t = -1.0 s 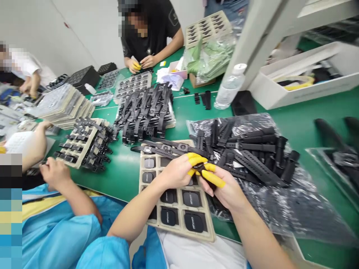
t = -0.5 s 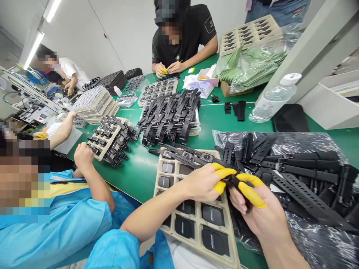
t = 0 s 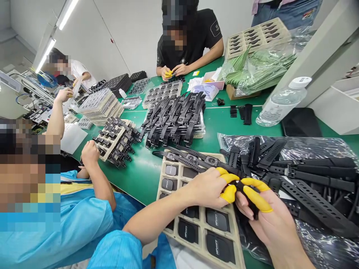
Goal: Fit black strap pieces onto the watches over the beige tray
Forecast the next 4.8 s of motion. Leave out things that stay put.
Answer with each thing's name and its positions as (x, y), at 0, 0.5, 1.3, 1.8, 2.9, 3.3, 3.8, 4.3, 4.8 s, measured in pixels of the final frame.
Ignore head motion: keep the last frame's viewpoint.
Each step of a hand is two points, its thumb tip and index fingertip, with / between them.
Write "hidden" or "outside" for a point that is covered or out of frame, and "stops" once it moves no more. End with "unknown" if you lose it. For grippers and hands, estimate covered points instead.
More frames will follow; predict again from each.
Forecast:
black watch with straps: (238, 186) (238, 186) (238, 186) (210, 175) (232, 183) (233, 183) (235, 184) (232, 185) (217, 176)
left hand: (232, 193)/(236, 179) (230, 195)/(233, 183) (235, 188)/(232, 178) (193, 146)/(187, 147) (226, 180)/(249, 175) (226, 182)/(249, 176) (233, 188)/(253, 177) (233, 188)/(248, 181) (203, 168)/(216, 158)
right hand: (243, 185)/(241, 183) (242, 186)/(241, 184) (247, 186)/(238, 193) (236, 190)/(233, 198) (245, 186)/(241, 191) (247, 186)/(245, 191) (250, 187)/(248, 192) (243, 186)/(239, 188) (236, 189)/(230, 186)

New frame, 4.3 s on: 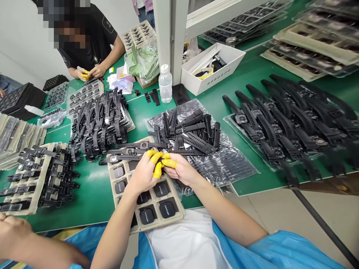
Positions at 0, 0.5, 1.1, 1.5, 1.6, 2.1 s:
black watch with straps: (161, 161) (151, 160) (134, 164) stops
left hand: (159, 165)/(164, 154) (135, 162)/(140, 149) (118, 166)/(122, 166) (118, 168)/(117, 166) (117, 176)/(118, 171) (116, 179)/(120, 175)
right hand: (160, 161)/(162, 162) (159, 165)/(158, 164) (148, 163)/(148, 163) (164, 159)/(162, 154) (183, 155)/(180, 149) (196, 156)/(195, 158)

